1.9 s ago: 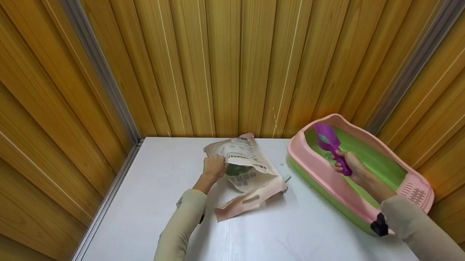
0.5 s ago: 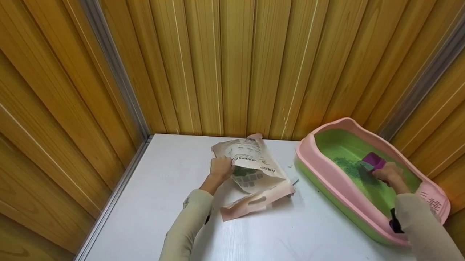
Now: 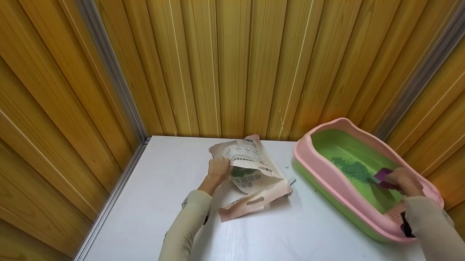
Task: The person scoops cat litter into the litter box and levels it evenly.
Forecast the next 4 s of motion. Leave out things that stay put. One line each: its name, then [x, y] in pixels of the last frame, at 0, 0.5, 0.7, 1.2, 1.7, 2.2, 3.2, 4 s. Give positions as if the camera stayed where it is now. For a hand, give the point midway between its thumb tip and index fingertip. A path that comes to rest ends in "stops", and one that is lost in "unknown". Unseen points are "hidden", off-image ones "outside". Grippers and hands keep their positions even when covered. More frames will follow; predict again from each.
purple plastic scoop: hidden hidden [368, 151] [320, 140] [279, 180] [257, 184] [254, 180] [261, 186]

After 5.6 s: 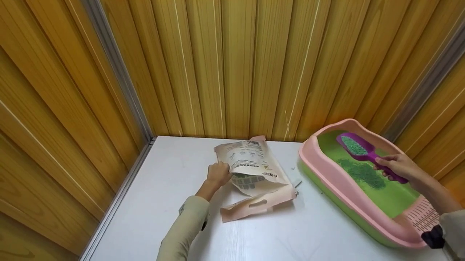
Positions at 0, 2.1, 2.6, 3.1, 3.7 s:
purple plastic scoop: hidden hidden hidden [387, 165] [314, 163]

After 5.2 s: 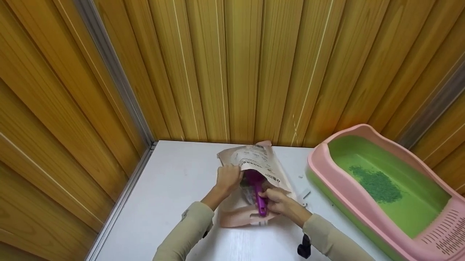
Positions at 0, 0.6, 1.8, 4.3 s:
purple plastic scoop: [257, 187] [263, 198] [358, 166] hidden
right hand: [262, 197] [271, 214] [375, 182] unknown

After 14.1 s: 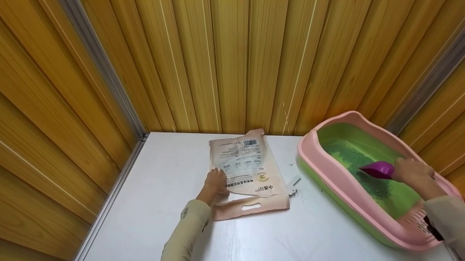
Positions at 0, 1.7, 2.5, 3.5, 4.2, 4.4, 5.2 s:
purple plastic scoop: hidden hidden [352, 144] [316, 190] [320, 193] stops

